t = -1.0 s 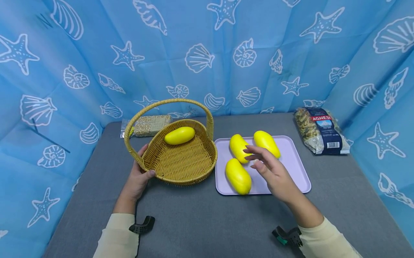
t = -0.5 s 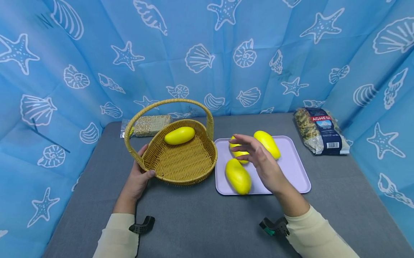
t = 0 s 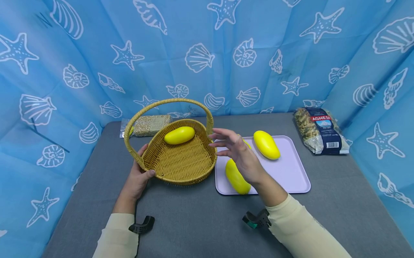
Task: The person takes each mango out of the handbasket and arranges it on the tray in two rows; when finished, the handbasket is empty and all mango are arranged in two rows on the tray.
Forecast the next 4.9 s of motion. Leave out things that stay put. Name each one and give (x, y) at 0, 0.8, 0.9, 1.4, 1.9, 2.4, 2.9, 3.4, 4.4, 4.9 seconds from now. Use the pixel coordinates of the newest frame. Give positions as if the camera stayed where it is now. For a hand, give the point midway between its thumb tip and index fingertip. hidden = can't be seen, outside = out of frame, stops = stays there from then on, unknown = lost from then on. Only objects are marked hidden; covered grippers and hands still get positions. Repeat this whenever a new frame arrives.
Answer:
yellow mango: (180, 135) (180, 135) (180, 135) (179, 135) (178, 137) (175, 149) (174, 155) (174, 154) (173, 153) (186, 157)
right hand: (227, 133) (193, 124) (192, 123) (185, 123) (179, 140) (179, 145) (176, 154) (177, 153) (176, 152) (190, 156)

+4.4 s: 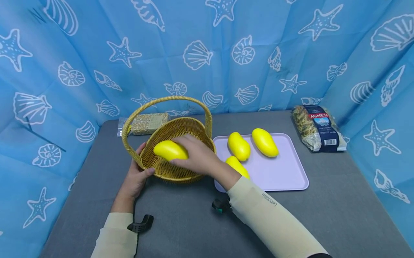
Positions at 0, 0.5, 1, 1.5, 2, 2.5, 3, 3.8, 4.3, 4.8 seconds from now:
yellow mango: (171, 151) (185, 155) (208, 162) (233, 162) (252, 162) (266, 166) (270, 170) stops
right hand: (175, 151) (189, 155) (212, 162) (238, 161) (257, 161) (270, 164) (273, 168) stops

